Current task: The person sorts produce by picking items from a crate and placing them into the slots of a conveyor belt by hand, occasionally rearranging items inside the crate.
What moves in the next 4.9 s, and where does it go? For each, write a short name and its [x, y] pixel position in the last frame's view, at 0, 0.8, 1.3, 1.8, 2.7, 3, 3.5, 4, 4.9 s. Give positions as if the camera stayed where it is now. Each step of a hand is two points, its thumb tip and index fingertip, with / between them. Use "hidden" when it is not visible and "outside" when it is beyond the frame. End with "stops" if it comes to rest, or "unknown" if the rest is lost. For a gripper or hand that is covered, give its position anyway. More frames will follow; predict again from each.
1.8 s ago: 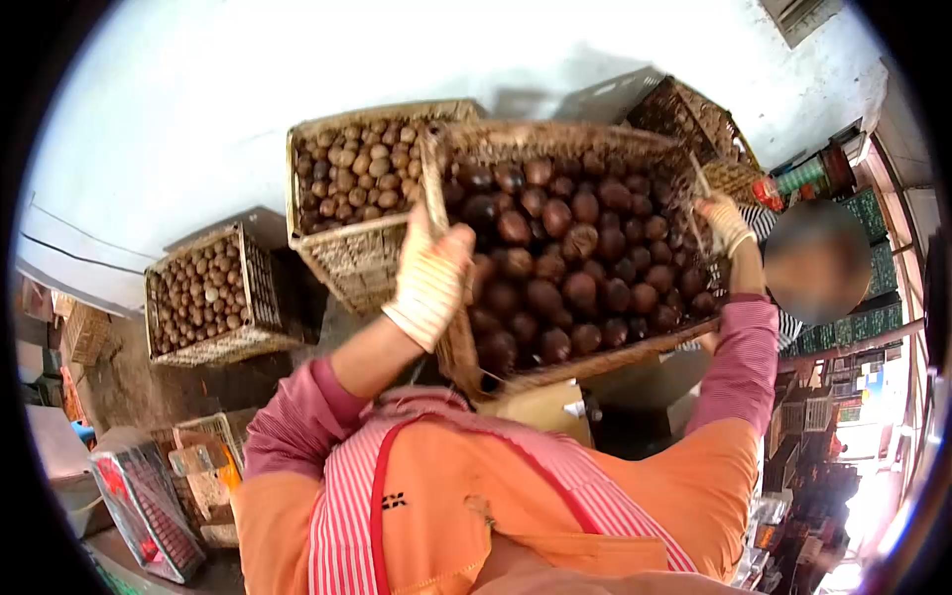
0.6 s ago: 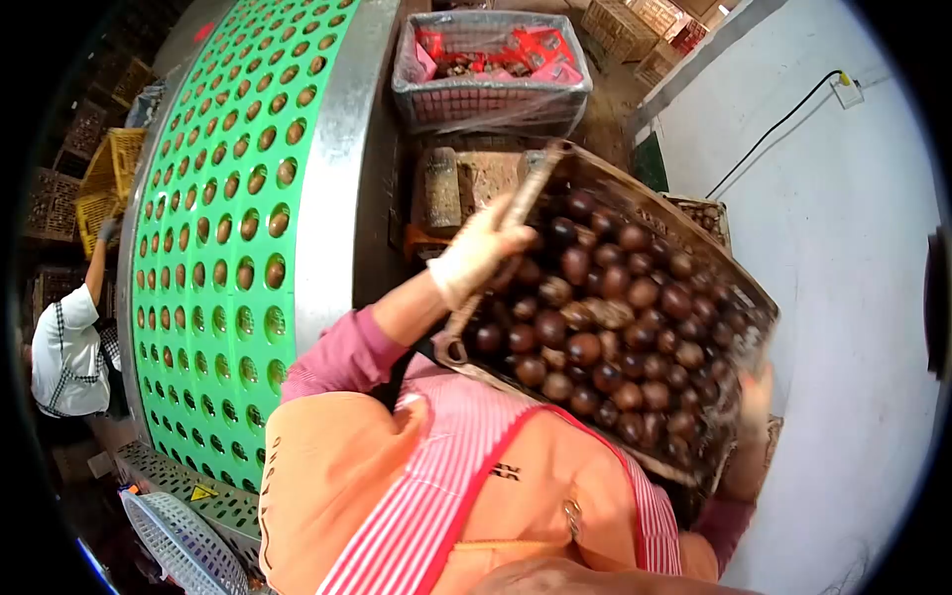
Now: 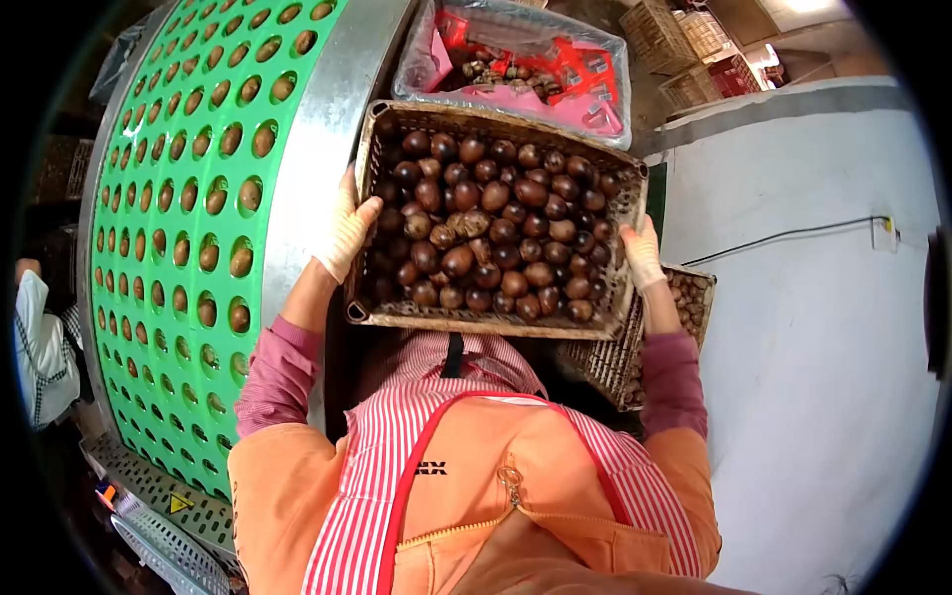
handful of dark round produce: hidden hidden hidden [446, 283] [332, 423] [231, 529] [222, 514] [198, 502] [203, 500]
handful of dark round produce: hidden hidden hidden [537, 253] [486, 283] [237, 426] [182, 463] [172, 462] [164, 399]
left hand: [379, 200]/[363, 163] [466, 254]/[444, 221] [462, 299]/[449, 255] [471, 317]/[453, 271] [294, 414]/[311, 406] [228, 535]/[223, 514] [217, 510]/[215, 507] [203, 503]/[187, 499] [189, 504]/[186, 489]
right hand: [621, 224]/[636, 212] [625, 215]/[649, 205] [527, 258]/[521, 222] [530, 280]/[524, 241] [501, 252]/[457, 249] [253, 442]/[223, 418] [206, 474]/[194, 472] [180, 467]/[172, 468] [169, 400]/[160, 399]

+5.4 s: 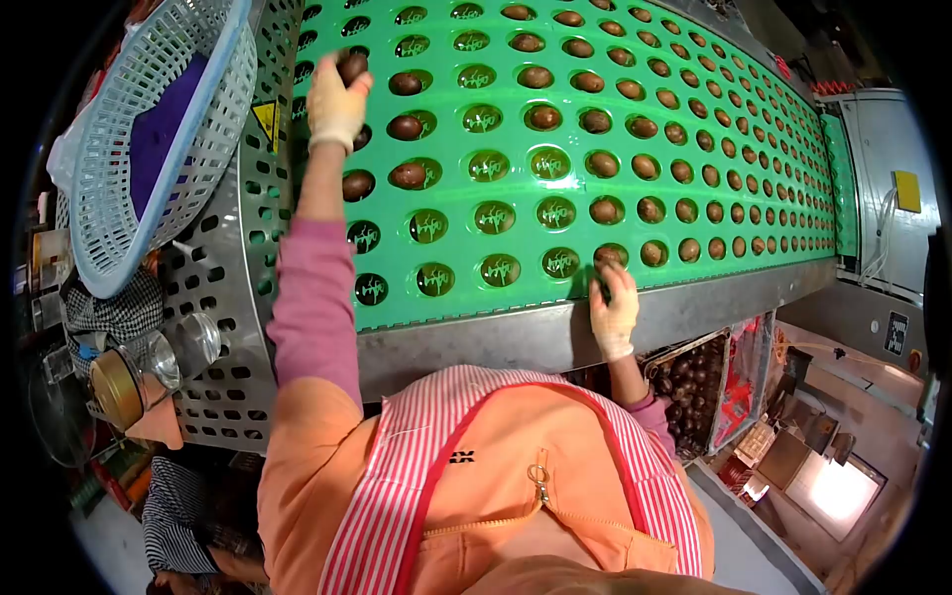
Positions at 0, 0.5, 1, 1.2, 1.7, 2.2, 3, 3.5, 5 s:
mottled brown round produce: hidden hidden hidden hidden [674, 368] [658, 147] hidden hidden hidden
handful of dark round produce: hidden hidden hidden hidden hidden [683, 410] [692, 386] [687, 408] [737, 233]
handful of dark round produce: hidden hidden hidden hidden hidden hidden hidden [703, 365] [704, 232]
left hand: [368, 75]/[341, 53] [420, 61]/[416, 33] [450, 171]/[457, 144] [644, 282]/[656, 250] [662, 390]/[672, 379] [672, 166]/[672, 144] [743, 323]/[748, 312] [691, 392]/[704, 375] [703, 251]/[703, 230]
right hand: [595, 281]/[601, 265] [601, 295]/[613, 281] [626, 321]/[638, 310] [694, 394]/[703, 389] [663, 405]/[685, 393] [671, 414]/[686, 402] [684, 383]/[695, 378] [682, 406]/[689, 401] [724, 241]/[733, 224]

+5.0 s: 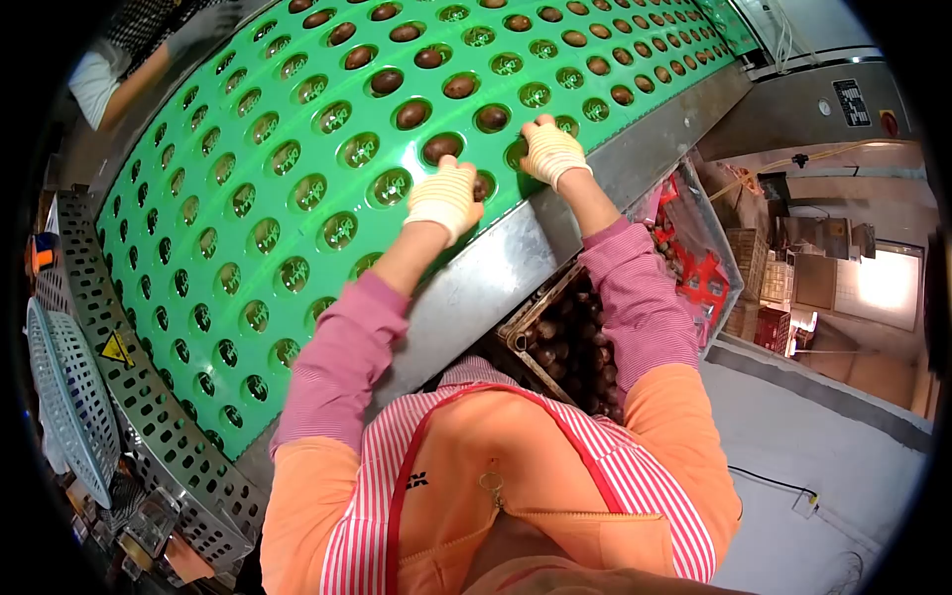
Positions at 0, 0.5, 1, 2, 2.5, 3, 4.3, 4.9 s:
handful of dark round produce: [535, 140] [442, 153] [483, 115] hidden hidden hidden hidden hidden
handful of dark round produce: [464, 184] [413, 234] [384, 183] [526, 149] [497, 175] hidden hidden hidden
left hand: [475, 208]/[464, 181] [430, 250]/[428, 213] [384, 200]/[385, 169] [528, 162]/[536, 143] [499, 189]/[505, 177] [591, 374]/[604, 327] [576, 404]/[581, 370] [569, 399]/[585, 385]
right hand: [521, 162]/[526, 132] [428, 165]/[425, 132] [463, 123]/[485, 99] [638, 339]/[644, 326] [612, 415]/[627, 406] [630, 374]/[658, 352] [593, 401]/[598, 377] [597, 395]/[615, 373]

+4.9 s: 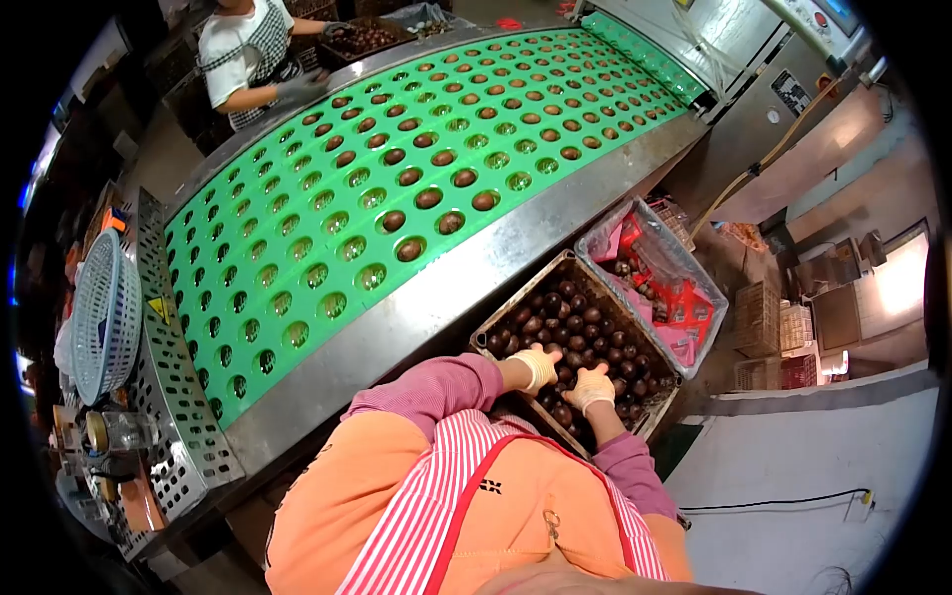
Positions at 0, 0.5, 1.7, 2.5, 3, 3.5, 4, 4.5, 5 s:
handful of dark round produce: [547, 363] [531, 354] [317, 228] [283, 229] [350, 244] hidden hidden hidden hidden
handful of dark round produce: [580, 375] [577, 385] [374, 186] [351, 274] [358, 263] hidden hidden hidden hidden
handful of dark round produce: hidden hidden hidden hidden hidden hidden [557, 362] [551, 373] [460, 343]
handful of dark round produce: hidden hidden hidden hidden hidden hidden [562, 398] [565, 405] [491, 350]
left hand: [530, 395]/[548, 386] [520, 385]/[526, 366] [326, 232]/[316, 224] [292, 217]/[288, 202] [350, 256]/[353, 241] [522, 346]/[533, 314] [533, 389]/[560, 380] [537, 404]/[557, 382] [463, 355]/[475, 326]
right hand: [563, 397]/[582, 379] [557, 393]/[580, 379] [369, 203]/[370, 180] [350, 292]/[347, 290] [397, 256]/[367, 264] [576, 399]/[608, 383] [551, 406]/[568, 377] [549, 421]/[561, 404] [487, 323]/[475, 321]

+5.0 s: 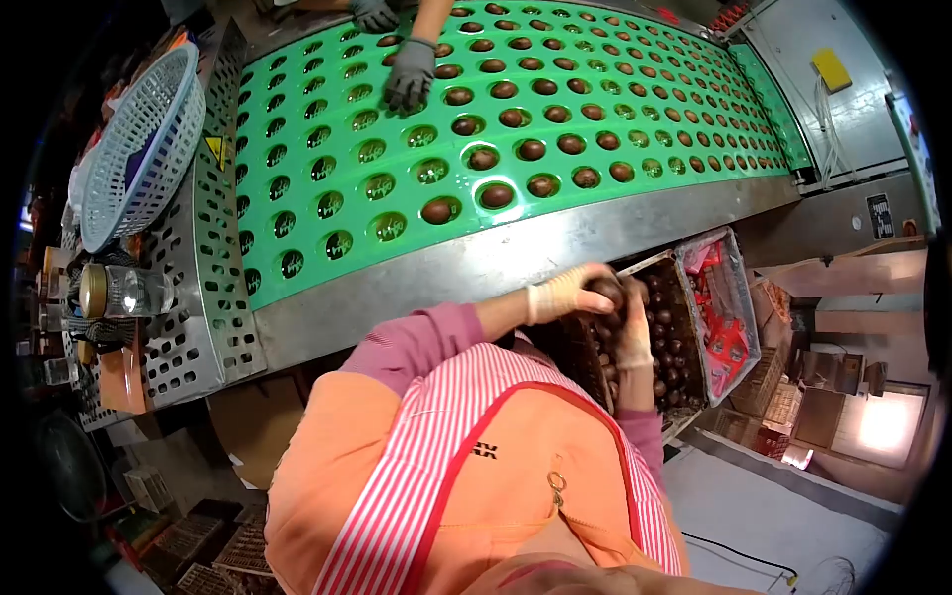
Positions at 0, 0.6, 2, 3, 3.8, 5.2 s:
handful of dark round produce: [602, 293] [363, 161] hidden hidden hidden hidden
handful of dark round produce: [622, 309] [438, 129] hidden hidden hidden hidden
handful of dark round produce: hidden hidden hidden [642, 357] [633, 372] [269, 238]
handful of dark round produce: hidden hidden hidden [664, 371] [653, 377] [348, 200]
left hand: [608, 306]/[618, 282] [368, 161]/[366, 152] [448, 177]/[456, 143] [630, 393]/[642, 365] [628, 403]/[625, 381] [249, 230]/[260, 221]
right hand: [636, 285]/[611, 276] [436, 154]/[429, 136] [537, 278]/[543, 265] [647, 378]/[663, 359] [641, 384]/[654, 366] [335, 226]/[346, 192]

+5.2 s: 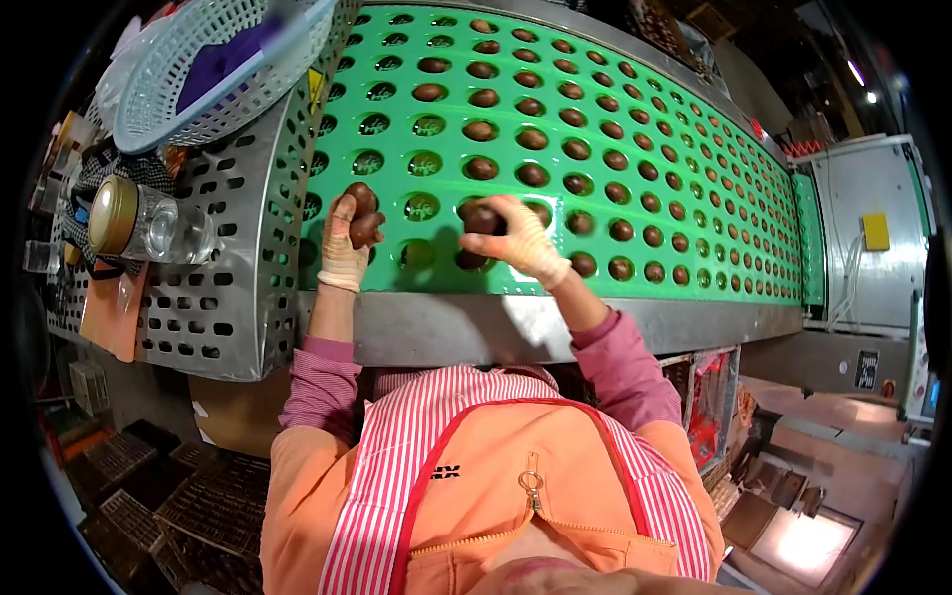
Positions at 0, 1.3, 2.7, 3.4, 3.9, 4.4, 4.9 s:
handful of dark round produce: [361, 216] [425, 184] hidden hidden hidden hidden hidden
handful of dark round produce: [482, 222] [480, 193] hidden hidden hidden hidden hidden
handful of dark round produce: hidden hidden hidden [633, 435] [618, 428] [738, 284] [737, 271]
left hand: [346, 199]/[353, 190] [432, 184]/[430, 172] [643, 438]/[655, 420] [615, 452]/[634, 439] [611, 447]/[613, 432] [746, 304]/[750, 279] [744, 291]/[743, 274]
right hand: [463, 245]/[476, 208] [464, 209]/[464, 192] [627, 471]/[646, 462] [627, 458]/[634, 455] [623, 454]/[632, 447] [631, 445]/[637, 444] [629, 434]/[633, 440]

